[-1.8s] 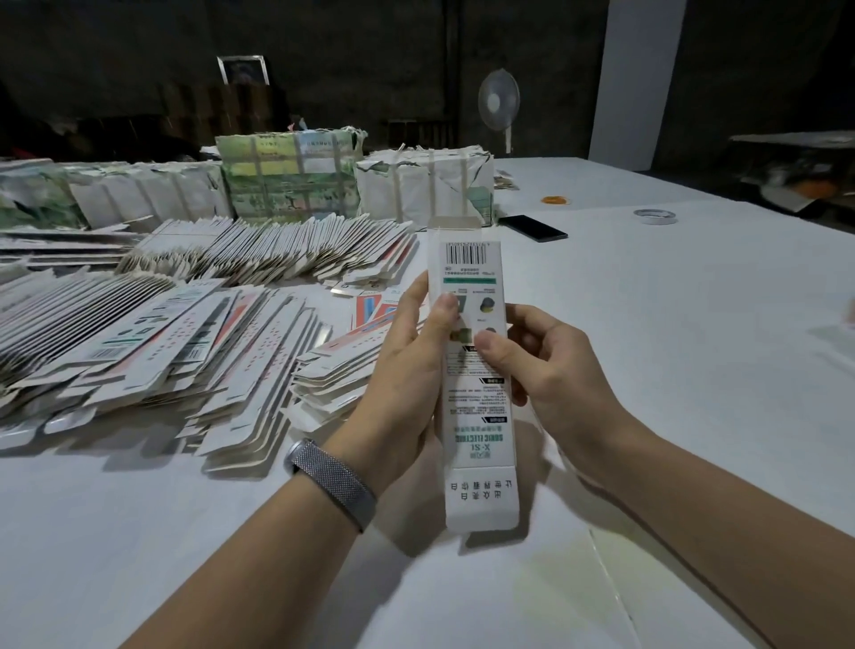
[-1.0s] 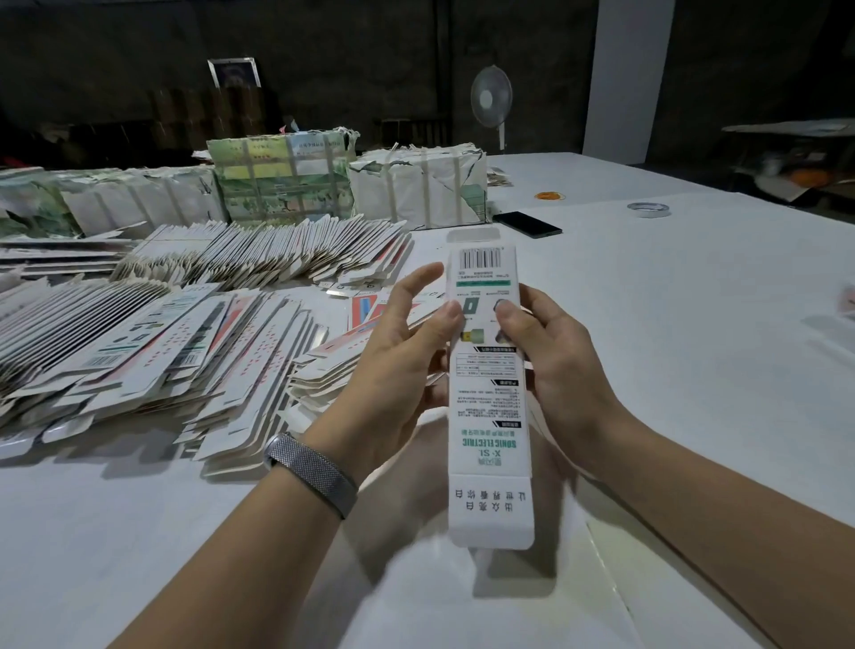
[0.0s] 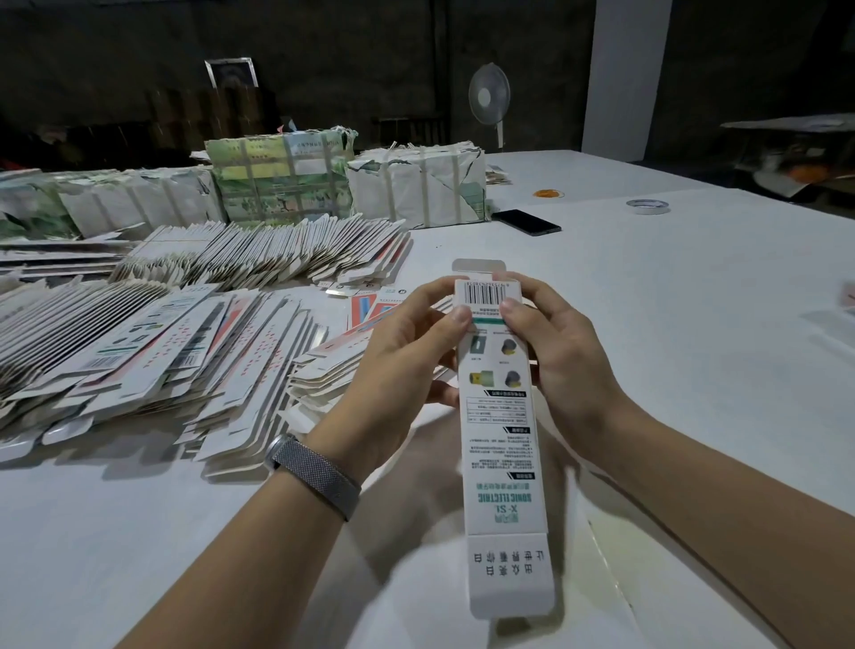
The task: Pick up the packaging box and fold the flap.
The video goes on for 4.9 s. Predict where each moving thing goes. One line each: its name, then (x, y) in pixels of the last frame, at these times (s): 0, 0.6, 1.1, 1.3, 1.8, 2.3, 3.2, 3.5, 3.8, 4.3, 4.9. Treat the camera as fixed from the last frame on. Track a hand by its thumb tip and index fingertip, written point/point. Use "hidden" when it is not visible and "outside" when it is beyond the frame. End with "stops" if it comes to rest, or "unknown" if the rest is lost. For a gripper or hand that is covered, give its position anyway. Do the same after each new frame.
white toothbrush packaging box: (498, 426) (507, 432) (500, 440) (498, 442) (496, 445) (513, 444) (519, 456) (515, 469) (520, 467) (523, 461) (509, 469)
left hand: (470, 313)/(482, 288) (470, 313)/(490, 297) (456, 302)/(439, 296) (450, 308)/(458, 312) (447, 306)/(459, 313) (457, 311)/(454, 319) (469, 320)/(464, 332) (477, 329)/(467, 339) (481, 326)/(474, 335) (505, 342)/(491, 313) (500, 350)/(496, 319)
right hand: (504, 302)/(484, 285) (502, 308)/(487, 297) (491, 319)/(487, 290) (491, 321)/(487, 304) (488, 319)/(491, 305) (490, 324)/(484, 308) (486, 324)/(490, 330) (477, 325)/(475, 344) (478, 327)/(463, 338) (493, 311)/(495, 338) (495, 320)/(503, 345)

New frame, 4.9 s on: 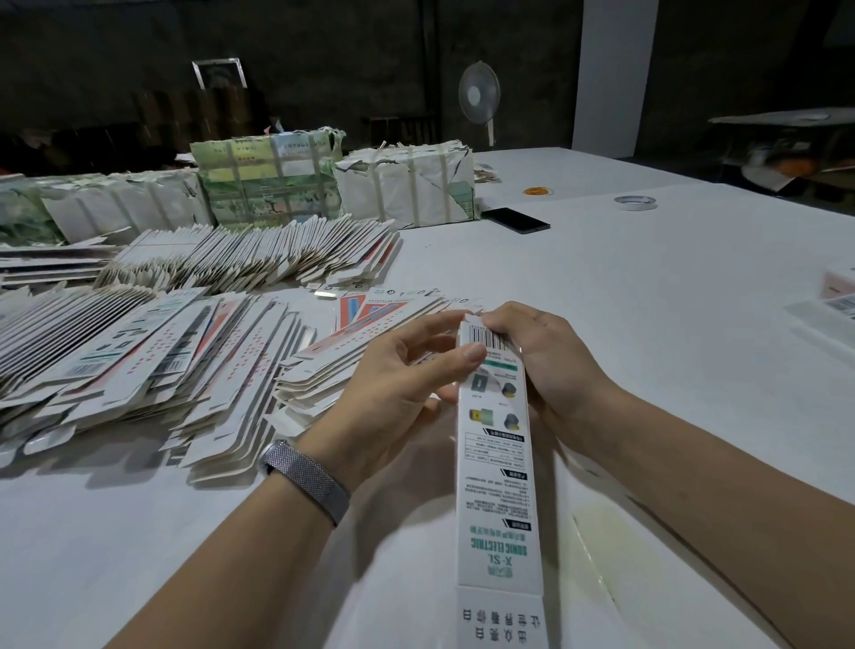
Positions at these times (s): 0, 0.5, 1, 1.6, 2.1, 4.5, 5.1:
white toothbrush packaging box: (494, 467) (490, 464) (485, 461) (485, 460) (498, 458) hidden outside
right hand: (480, 319)/(487, 343) (484, 317)/(476, 325) (471, 315)/(483, 303) (467, 317)/(488, 319) (469, 310)/(491, 330) unknown

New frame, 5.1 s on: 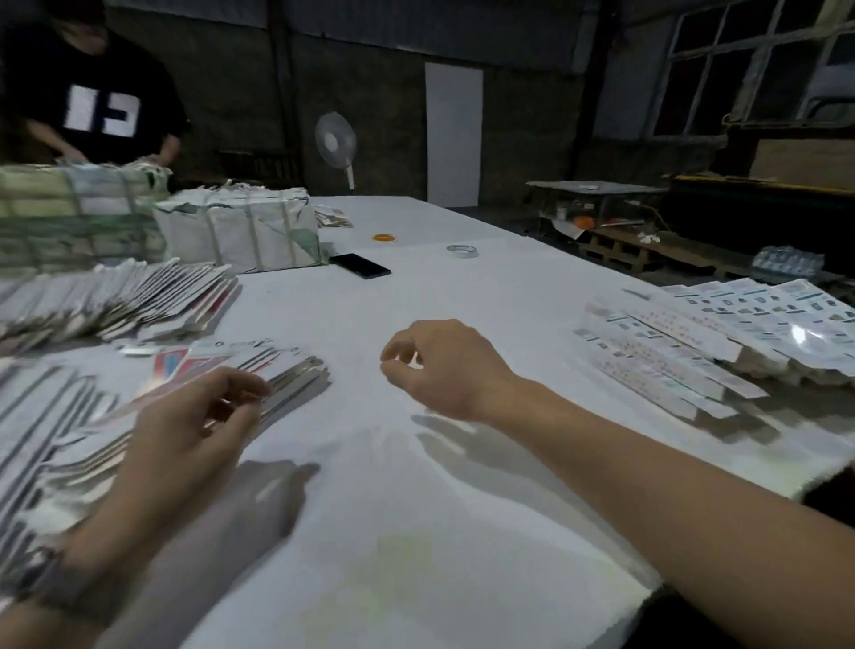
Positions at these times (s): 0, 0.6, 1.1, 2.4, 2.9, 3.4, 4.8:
white toothbrush packaging box: hidden (172, 393) (266, 354) (269, 414) (263, 421) (256, 424) (285, 468)
left hand: (258, 403)/(273, 394) (199, 406)/(191, 385) (223, 366)/(235, 333) (243, 366)/(269, 355) (239, 375)/(263, 341) (237, 373)/(257, 355) (234, 370)/(238, 329)
right hand: (382, 360)/(378, 365) (261, 400)/(243, 409) (281, 350)/(302, 326) (237, 395)/(247, 351) (236, 397)/(223, 363) (223, 417)/(205, 381) (267, 375)/(274, 306)

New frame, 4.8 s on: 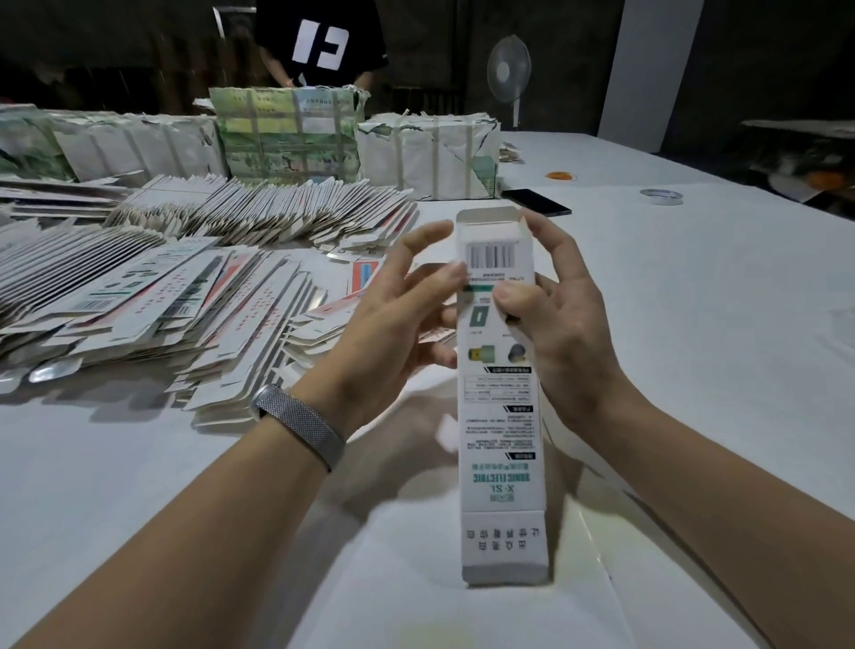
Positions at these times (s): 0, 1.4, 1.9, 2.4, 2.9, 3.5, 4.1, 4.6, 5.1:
white toothbrush packaging box: (497, 388) (493, 412) (501, 421) (489, 421) (493, 422) (500, 429) (504, 426) (518, 436) (519, 439)
left hand: (466, 275)/(467, 236) (466, 278)/(465, 262) (475, 281)/(469, 277) (466, 277)/(469, 274) (467, 278)/(480, 271) (470, 281)/(488, 278) (492, 298)/(499, 267) (501, 307)/(499, 261) (501, 309)/(502, 271)
right hand: (498, 287)/(507, 215) (496, 288)/(521, 234) (494, 299)/(493, 273) (486, 295)/(490, 273) (490, 298)/(484, 266) (501, 275)/(498, 276) (501, 277)/(495, 278) (516, 279)/(513, 285) (520, 275)/(514, 283)

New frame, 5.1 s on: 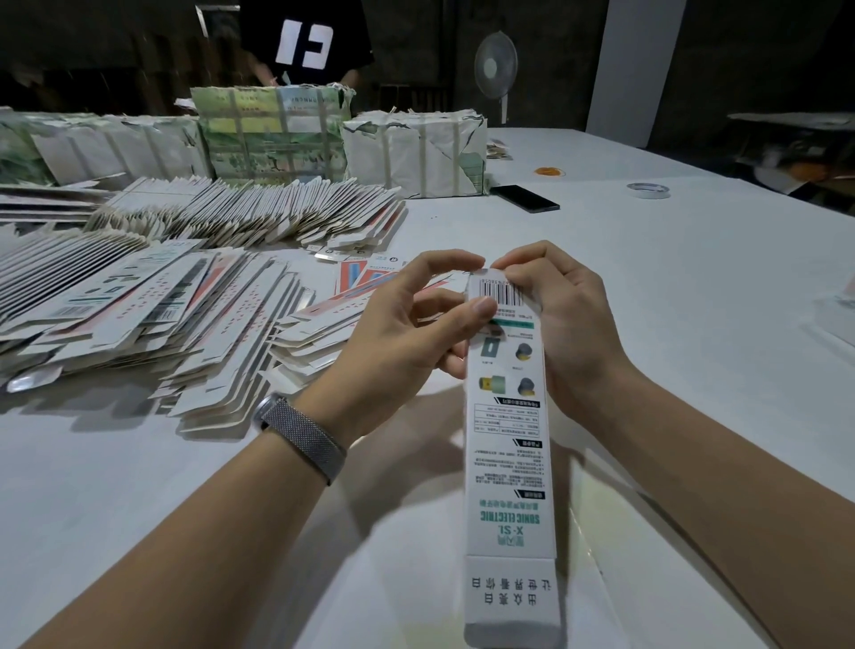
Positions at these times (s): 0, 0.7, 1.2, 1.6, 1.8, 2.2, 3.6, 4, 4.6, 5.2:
white toothbrush packaging box: (508, 436) (503, 413) (499, 413) (503, 409) (494, 406) (487, 395) hidden hidden outside outside
left hand: (487, 306)/(488, 268) (465, 289)/(461, 266) (471, 282)/(463, 267) (464, 289)/(462, 269) (468, 289)/(466, 265) (476, 301)/(455, 270) unknown
right hand: (506, 271)/(500, 279) (489, 272)/(494, 251) (491, 274)/(494, 265) (489, 267)/(489, 261) (484, 270)/(485, 262) (473, 274)/(475, 245) unknown

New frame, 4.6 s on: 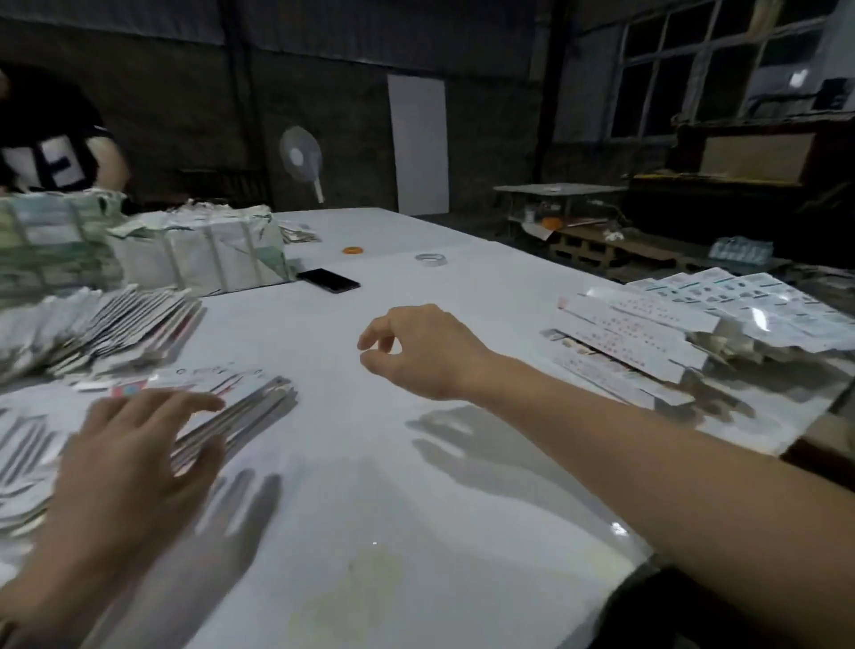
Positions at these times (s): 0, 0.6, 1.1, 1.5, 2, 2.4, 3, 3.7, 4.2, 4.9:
white toothbrush packaging box: hidden (130, 424) (185, 388) (241, 440) (255, 454) (265, 464) (254, 467) (262, 459) (257, 463) (249, 492)

